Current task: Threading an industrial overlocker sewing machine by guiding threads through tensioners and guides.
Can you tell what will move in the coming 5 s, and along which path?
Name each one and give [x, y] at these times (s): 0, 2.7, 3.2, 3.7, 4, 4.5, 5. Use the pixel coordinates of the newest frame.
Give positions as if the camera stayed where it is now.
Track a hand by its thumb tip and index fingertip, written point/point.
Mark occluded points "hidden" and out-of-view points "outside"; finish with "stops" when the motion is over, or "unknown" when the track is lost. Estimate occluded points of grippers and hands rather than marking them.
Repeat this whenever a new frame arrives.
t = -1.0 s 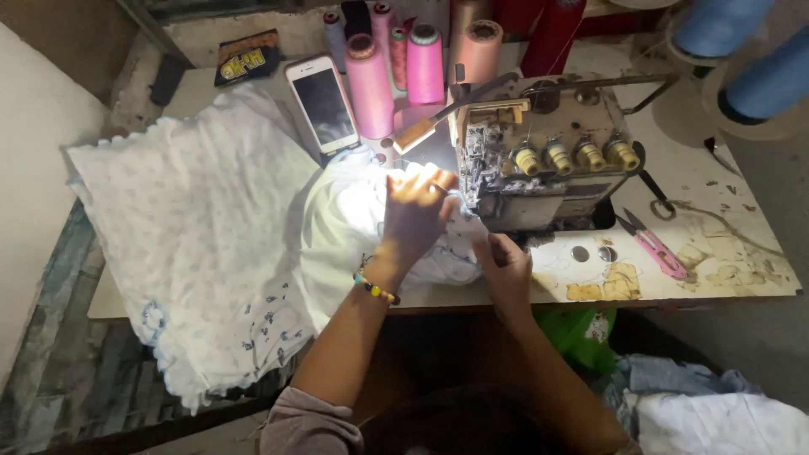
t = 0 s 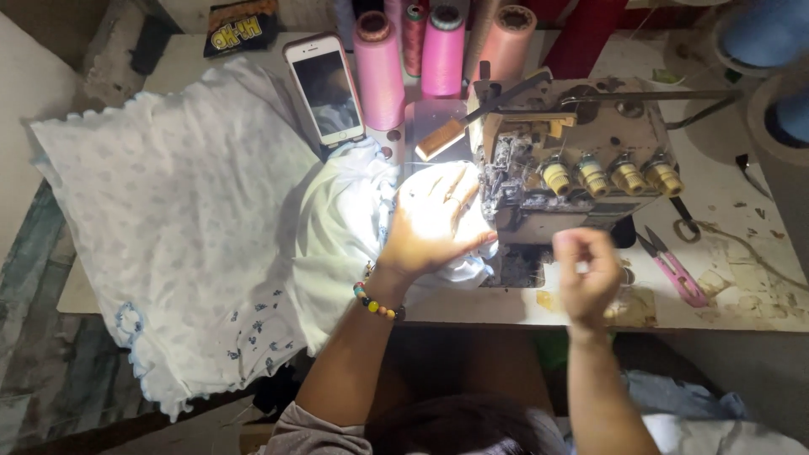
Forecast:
small white floral garment: [367, 240] [370, 212] [367, 218] [365, 234] [368, 243] [365, 245] [362, 242]
left hand: [497, 234]/[476, 181] [500, 225]/[482, 163] [501, 229]/[482, 166] [493, 238]/[478, 181] [486, 230]/[480, 187] [477, 223]/[476, 191] [483, 244]/[474, 197]

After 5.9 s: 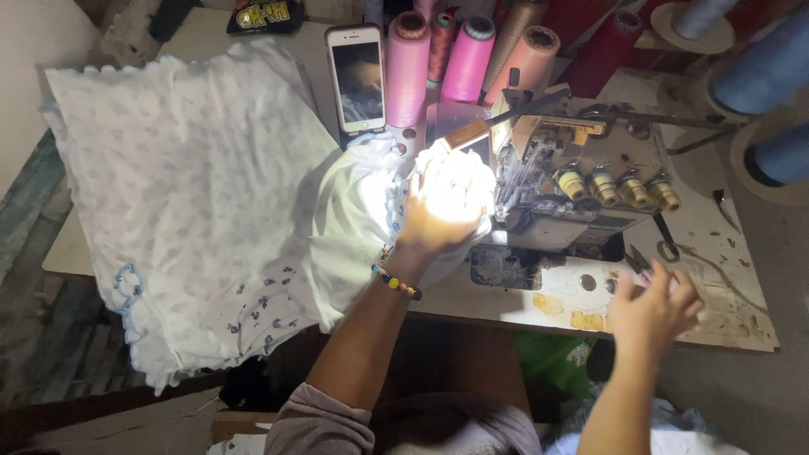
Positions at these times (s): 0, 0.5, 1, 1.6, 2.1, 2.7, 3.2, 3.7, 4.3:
small white floral garment: [377, 224] [373, 230] [374, 232] [372, 239] [386, 247] [394, 250] stops
pink thread snips: [642, 272] [574, 275] [501, 214] [523, 256] [518, 276] [577, 276] [518, 295] [523, 303] [528, 301]
left hand: [481, 206]/[471, 166] [459, 215]/[441, 213] [463, 219]/[444, 218] [459, 268]/[460, 259] [502, 318]/[480, 271] [512, 310]/[548, 301] [506, 309]/[552, 276] [496, 316]/[552, 288] [500, 322]/[555, 290]
right hand: [625, 271]/[648, 264] [584, 279]/[591, 270] [498, 229]/[514, 217] [519, 258]/[528, 253] [487, 292]/[498, 286] [551, 271]/[556, 277] [537, 311]/[504, 319] [532, 314]/[514, 320] [527, 309]/[525, 324]

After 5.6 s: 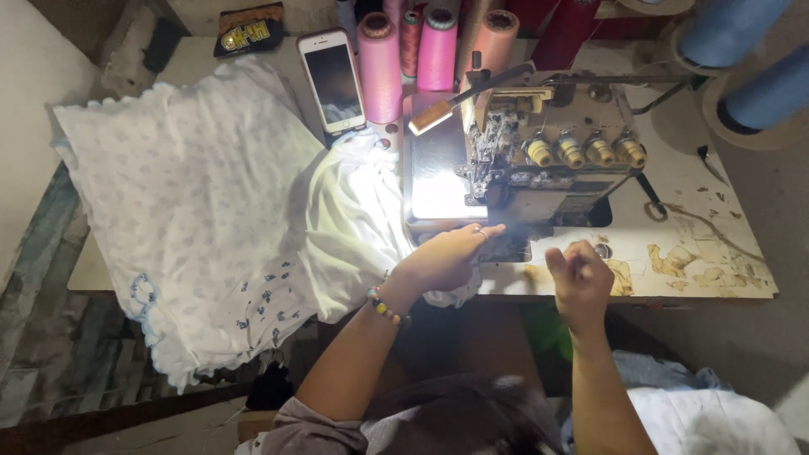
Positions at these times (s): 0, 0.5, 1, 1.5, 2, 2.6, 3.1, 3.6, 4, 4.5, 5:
small white floral garment: [364, 227] [350, 220] [442, 182] [323, 234] [329, 239] [309, 246] [310, 256] [303, 251] [318, 248] [352, 220] [357, 219]
pink thread snips: [579, 263] [486, 250] [473, 252] [454, 256] [494, 252] [391, 303] [368, 311] [439, 239] [431, 257] [509, 250] [519, 224]
left hand: [462, 263]/[498, 229] [444, 220]/[451, 198] [295, 75]/[263, 52] [359, 276]/[336, 245] [341, 296]/[322, 276] [307, 316]/[305, 318] [328, 345]/[296, 353] [270, 331]/[277, 294] [272, 269]/[296, 269] [436, 239]/[407, 198] [455, 197]/[436, 186]
right hand: [554, 250]/[562, 263] [495, 260]/[505, 259] [447, 296]/[434, 276] [421, 254]/[419, 258] [496, 266]/[503, 262] [360, 317]/[366, 307] [361, 322]/[349, 289] [397, 269]/[389, 260] [393, 245]/[414, 251] [465, 250]/[471, 245] [481, 215]/[490, 224]

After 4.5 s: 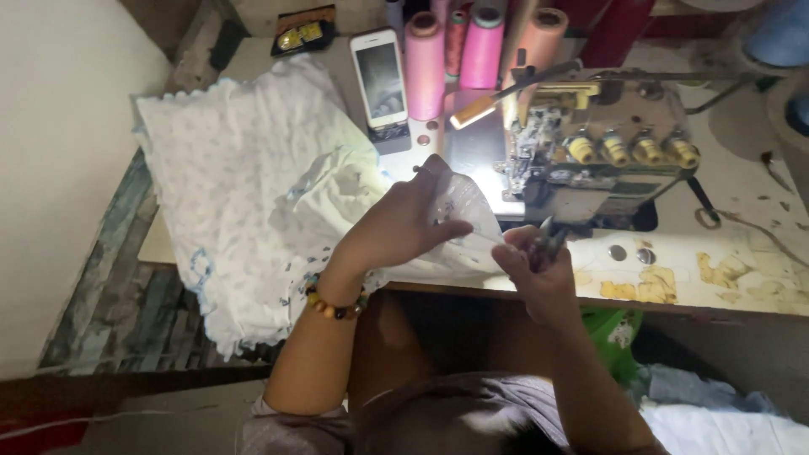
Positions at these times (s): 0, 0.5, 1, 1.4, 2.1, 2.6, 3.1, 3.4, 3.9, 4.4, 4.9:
pink thread snips: [545, 246] [556, 223] [551, 211] [551, 214] [557, 203] [562, 205] [579, 223] [565, 223] [554, 230] [574, 237] [534, 204]
left hand: [473, 228]/[446, 189] [491, 193]/[473, 182] [492, 193]/[493, 187] [500, 182]/[509, 160] [497, 162]/[505, 145] [493, 162]/[494, 148] [506, 169]/[502, 148] [504, 168]/[499, 161] [489, 164]/[483, 167] [470, 167]/[477, 154] [483, 186]/[489, 182]
right hand: [500, 245]/[506, 240] [518, 213]/[526, 223] [512, 211]/[523, 214] [521, 215]/[529, 215] [525, 206]/[539, 202] [529, 203]/[537, 196] [553, 206]/[551, 223] [540, 220]/[561, 237] [537, 231]/[559, 223] [558, 221]/[561, 245] [500, 208]/[509, 186]

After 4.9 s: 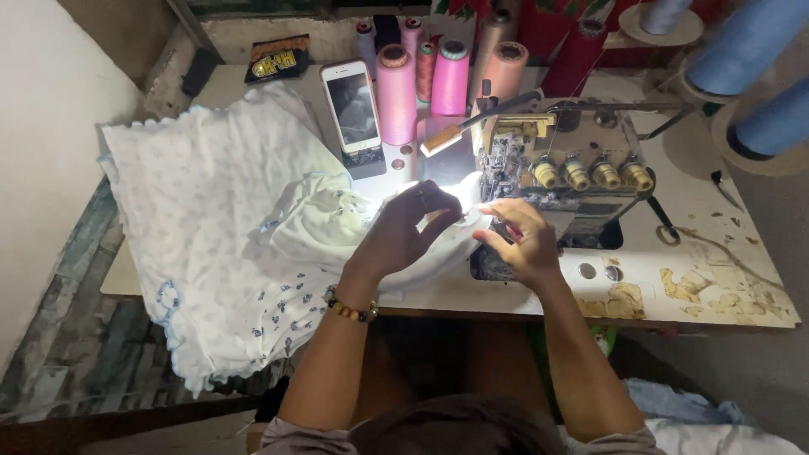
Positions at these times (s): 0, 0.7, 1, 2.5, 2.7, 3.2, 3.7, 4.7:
small white floral garment: [360, 230] [360, 231] [366, 230] [377, 216] [378, 216] [384, 219] stops
pink thread snips: [506, 229] [498, 245] [502, 287] [499, 278] [502, 274] [507, 254] [499, 281] [502, 258]
left hand: [455, 214]/[460, 210] [447, 229]/[438, 187] [423, 245]/[450, 226] [452, 216]/[468, 207] [457, 233]/[465, 204] [472, 244]/[464, 241] [477, 232]/[476, 213] [462, 231]/[454, 228]
right hand: [474, 234]/[482, 212] [473, 236]/[476, 229] [488, 265]/[490, 260] [487, 258]/[490, 254] [488, 253]/[494, 249] [494, 237]/[494, 226] [487, 259]/[477, 256] [481, 244]/[486, 235]

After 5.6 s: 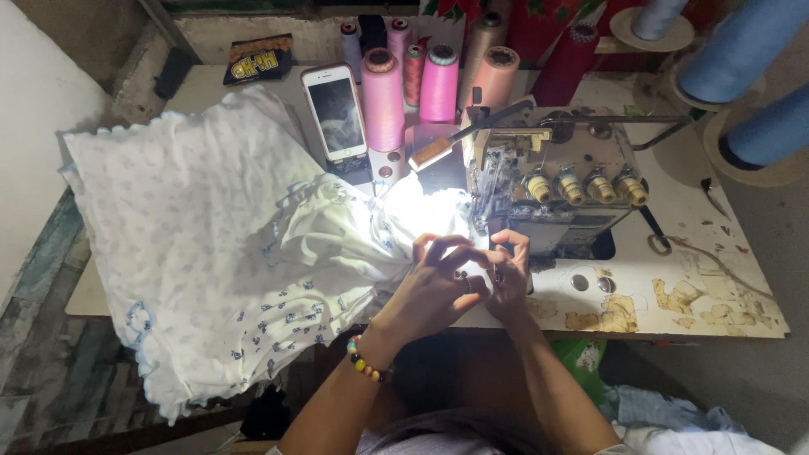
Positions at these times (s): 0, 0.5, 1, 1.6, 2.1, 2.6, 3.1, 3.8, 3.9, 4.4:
small white floral garment: [377, 234] [364, 225] [376, 230] [378, 233] [389, 230] [381, 243] [375, 242] [367, 235] [364, 234] [359, 236]
pink thread snips: [496, 272] [495, 270] [495, 272] [495, 281] [496, 269] [498, 274] [501, 274] [502, 273] [506, 274] [475, 223]
left hand: [481, 297]/[481, 290] [436, 228]/[431, 220] [432, 275]/[421, 281] [479, 288]/[468, 288] [403, 242]/[400, 240] [459, 311]/[464, 310] [487, 272]/[465, 275] [459, 204]/[452, 192] [453, 199]/[446, 190] [437, 212]/[428, 211]
right hand: [473, 265]/[473, 260] [473, 261]/[478, 253] [475, 259]/[475, 252] [475, 271]/[471, 272] [469, 258]/[476, 252] [482, 258]/[476, 255] [478, 272]/[481, 250] [481, 253]/[488, 252] [487, 253]/[490, 261] [474, 246]/[493, 235]

